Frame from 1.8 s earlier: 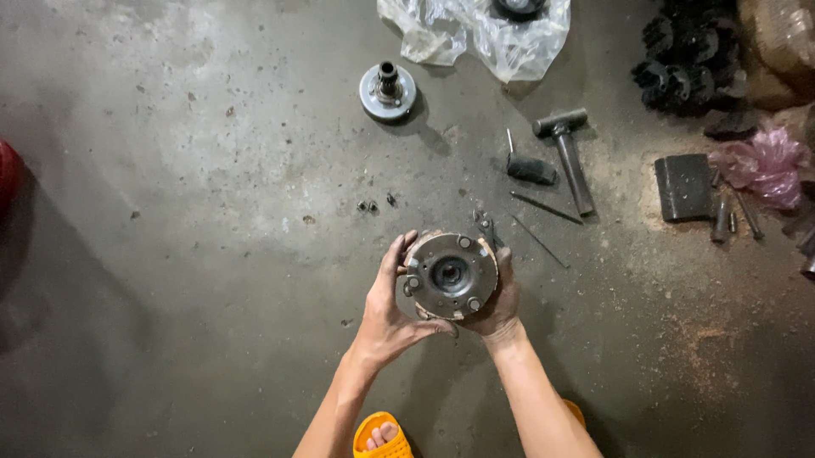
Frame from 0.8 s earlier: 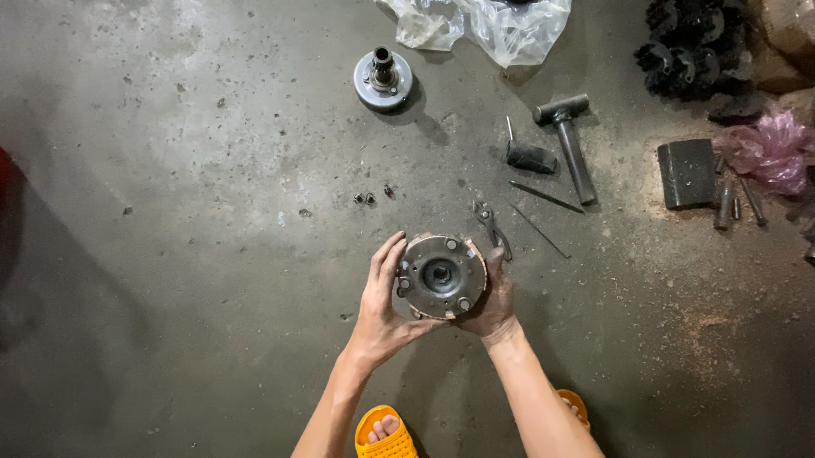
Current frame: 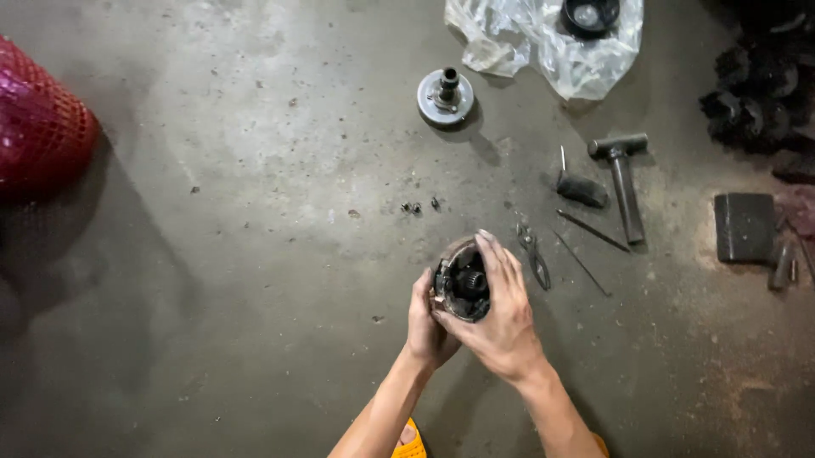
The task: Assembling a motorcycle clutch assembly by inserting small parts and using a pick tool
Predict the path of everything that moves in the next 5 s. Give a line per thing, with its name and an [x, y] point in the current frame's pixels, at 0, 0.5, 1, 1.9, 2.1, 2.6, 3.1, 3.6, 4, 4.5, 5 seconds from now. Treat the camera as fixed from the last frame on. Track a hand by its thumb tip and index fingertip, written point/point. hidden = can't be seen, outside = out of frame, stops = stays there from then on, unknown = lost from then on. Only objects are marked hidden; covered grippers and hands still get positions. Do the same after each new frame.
round centrifugal clutch shoe assembly: [466, 280] [455, 285] [446, 287] [443, 281] [448, 282] [463, 248] stops
metal pliers: [532, 256] [532, 256] [532, 256] [532, 256] [532, 256] [532, 256] [532, 243] [559, 212] [476, 257] [465, 280] [471, 276]
small dark coil spring: [416, 209] [416, 209] [416, 209] [416, 209] [416, 209] [416, 209] [416, 209] [406, 223] [398, 234] [436, 261] [444, 266]
left hand: [428, 270]/[466, 255] [411, 256]/[452, 246] [404, 254]/[452, 248] [399, 255]/[440, 244] [408, 263]/[444, 256] [396, 253]/[396, 248] [400, 218]/[404, 209] [411, 222]/[413, 219] [403, 240]/[400, 235] [438, 271]/[435, 255] [454, 284]/[452, 267]
right hand: [439, 317]/[479, 239] [531, 265]/[537, 232] [530, 259]/[527, 247] [491, 281]/[508, 236] [438, 321]/[454, 243] [445, 273]/[464, 221] [523, 257]/[536, 250] [529, 218]/[533, 219] [469, 270]/[461, 284] [459, 292]/[467, 309] [464, 292]/[475, 305]

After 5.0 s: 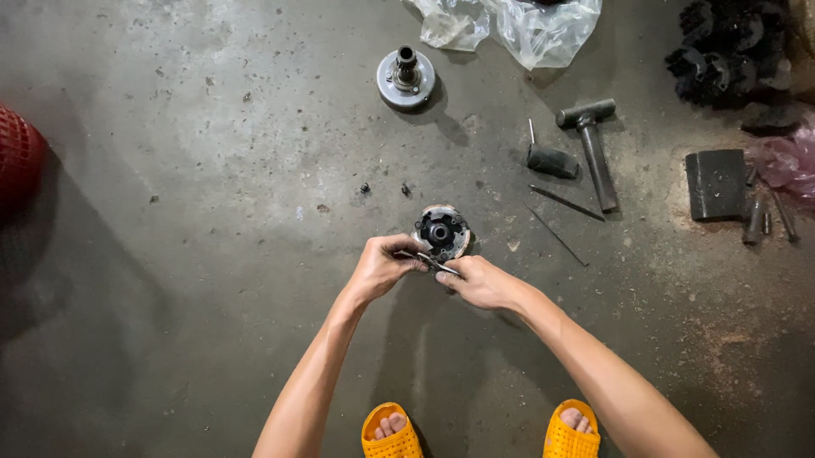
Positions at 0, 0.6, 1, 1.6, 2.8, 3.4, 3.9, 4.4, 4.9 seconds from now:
metal pliers: [439, 266] [437, 266] [449, 248] [443, 235] [430, 252] [428, 260] [418, 253] [439, 241] [439, 250]
small dark coil spring: [364, 188] [364, 188] [364, 188] [364, 188] [364, 188] [364, 188] [364, 188] [390, 198] [416, 241]
small dark coil spring: [418, 256] [419, 258] [385, 213] hidden [349, 232] stops
small dark coil spring: [405, 190] [405, 190] [405, 190] [405, 190] [413, 245] [412, 250] [385, 227] [396, 229] [396, 229]
left hand: [430, 272]/[427, 256] [433, 274]/[431, 258] [393, 216]/[395, 210] [395, 218]/[393, 208] [423, 262]/[422, 247] [422, 264]/[420, 249] [385, 234]/[383, 218] [395, 213]/[392, 201] [425, 260]/[425, 244]
right hand: [441, 280]/[453, 291] [443, 285]/[455, 299] [442, 269]/[446, 298] [434, 269]/[441, 289] [440, 273]/[452, 286] [429, 282]/[440, 293] [424, 283]/[432, 311] [436, 272]/[441, 277] [437, 269]/[450, 286]

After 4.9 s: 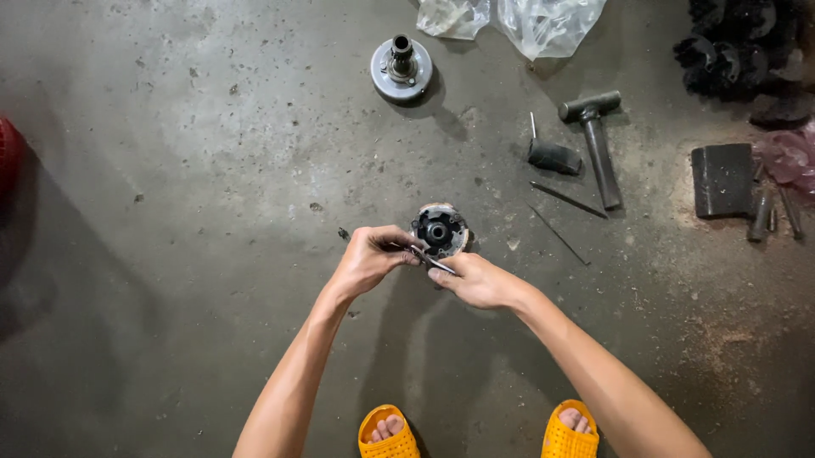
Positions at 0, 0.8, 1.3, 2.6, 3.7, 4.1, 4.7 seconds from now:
round centrifugal clutch shoe assembly: [439, 232] [439, 232] [439, 232] [443, 222] [443, 214] stops
metal pliers: [437, 265] [458, 285] [500, 222] [473, 210] [479, 252] [487, 251] [476, 238]
small dark coil spring: [391, 230] [391, 230] [391, 230] [391, 230] [456, 268] [448, 227] [455, 229]
left hand: [423, 266]/[422, 249] [415, 264]/[412, 257] [419, 257]/[419, 251] [430, 265]/[411, 240] [452, 271]/[454, 266] [447, 234]/[446, 230] [453, 235]/[452, 230]
right hand: [435, 274]/[448, 291] [453, 293]/[458, 312] [484, 226]/[474, 236] [468, 223]/[470, 231] [465, 262]/[465, 261] [482, 257]/[475, 262] [475, 243]/[467, 259]

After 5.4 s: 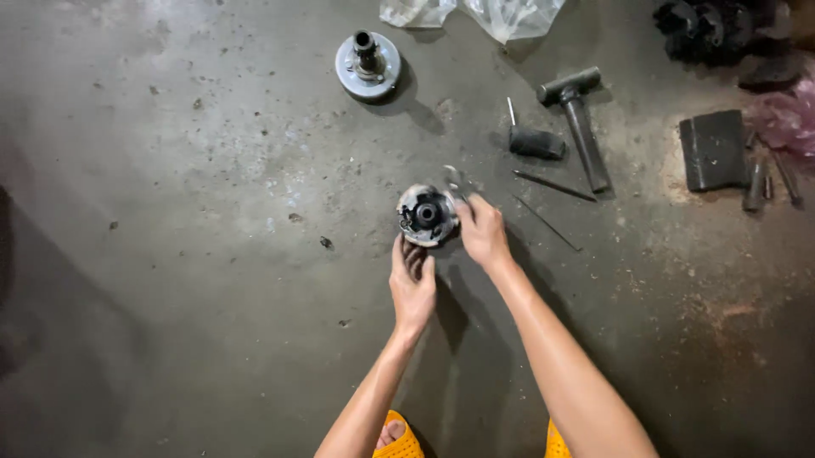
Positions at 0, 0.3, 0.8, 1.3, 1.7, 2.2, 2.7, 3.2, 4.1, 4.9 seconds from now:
round centrifugal clutch shoe assembly: [427, 215] [425, 209] [422, 207] [422, 207] [422, 207] [423, 206] [425, 207] [427, 219] [425, 243] [421, 241]
metal pliers: [461, 193] [443, 245] [479, 256] [485, 248] [486, 250] [456, 236] [477, 224] stops
thin metal hook pick: [546, 223] [546, 223] [546, 223] [546, 223] [546, 223] [546, 223] [530, 209] [514, 209] [426, 244] [422, 245]
small dark coil spring: [326, 242] [326, 242] [333, 244] [416, 243] [425, 225] hidden hidden hidden hidden hidden
left hand: [432, 255]/[400, 234] [402, 201]/[396, 180] [347, 247]/[341, 241] [418, 246]/[418, 243] [428, 232]/[427, 226] [431, 232]/[432, 227] [411, 218]/[413, 216] [427, 253]/[410, 193] [413, 252]/[396, 225] [410, 243]/[399, 235]
right hand: [459, 205]/[463, 220] [444, 254]/[437, 265] [465, 253]/[468, 259] [469, 257]/[465, 251] [472, 257]/[467, 252] [458, 240]/[452, 260] [518, 217]/[521, 209] [510, 226]/[509, 215] [441, 248]/[447, 249] [431, 252]/[432, 258]

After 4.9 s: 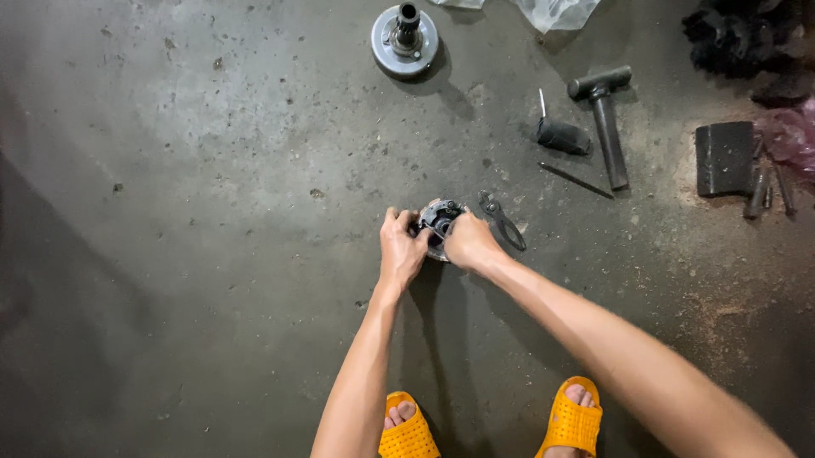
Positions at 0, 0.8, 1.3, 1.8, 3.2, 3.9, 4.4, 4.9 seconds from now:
thin metal hook pick: [439, 234] [473, 223] [498, 214] [452, 231] hidden [489, 215] [451, 221] [448, 238]
left hand: [431, 231]/[420, 222] [446, 234]/[432, 230] [468, 249]/[426, 219] [439, 246]/[417, 215] [426, 219]/[424, 223] [461, 252]/[428, 215] [435, 238]/[410, 211] [436, 235]/[422, 216]
right hand: [450, 241]/[449, 247] [431, 208]/[435, 207] [510, 221]/[511, 223] [465, 230]/[468, 231] [427, 219]/[437, 227] [505, 223]/[506, 226] [469, 216]/[472, 221] [463, 249]/[455, 245]

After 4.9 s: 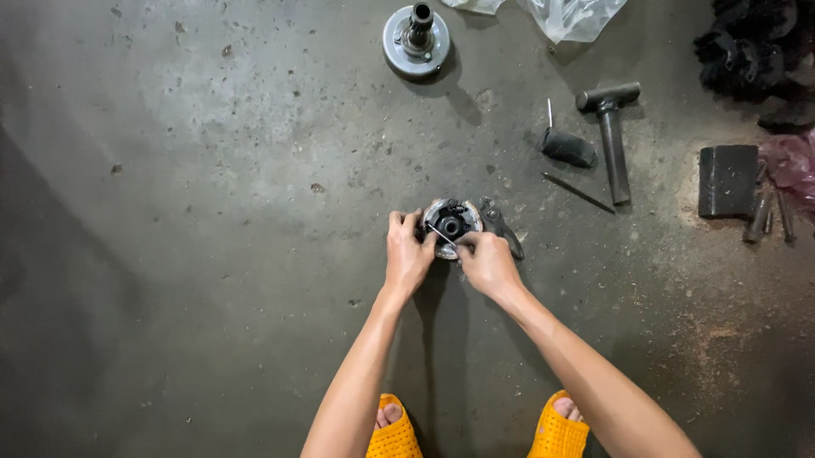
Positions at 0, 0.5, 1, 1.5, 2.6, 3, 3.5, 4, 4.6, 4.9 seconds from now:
round centrifugal clutch shoe assembly: [452, 229] [449, 228] [444, 234] [452, 230] [442, 209] [441, 209] [444, 206] [438, 195] stops
metal pliers: [500, 228] [500, 228] [500, 228] [500, 228] [517, 213] [499, 212] [495, 215] [513, 206] [516, 195] [520, 188]
thin metal hook pick: [448, 239] [444, 233] [508, 222] [571, 212] [586, 183] stops
left hand: [436, 236]/[423, 216] [438, 232]/[425, 222] [428, 222]/[419, 225] [438, 234]/[422, 224] [453, 239]/[438, 181] [453, 239]/[439, 183] [452, 237]/[441, 183] [450, 228]/[426, 169] [427, 222]/[443, 178] [449, 227]/[425, 173]
right hand: [462, 252]/[454, 248] [464, 239]/[458, 245] [419, 207]/[426, 214] [568, 220]/[565, 210] [512, 201]/[504, 206] [488, 196]/[476, 194] [495, 204]/[488, 210] [511, 191]/[494, 187] [507, 179]/[490, 183] [520, 172]/[499, 165]

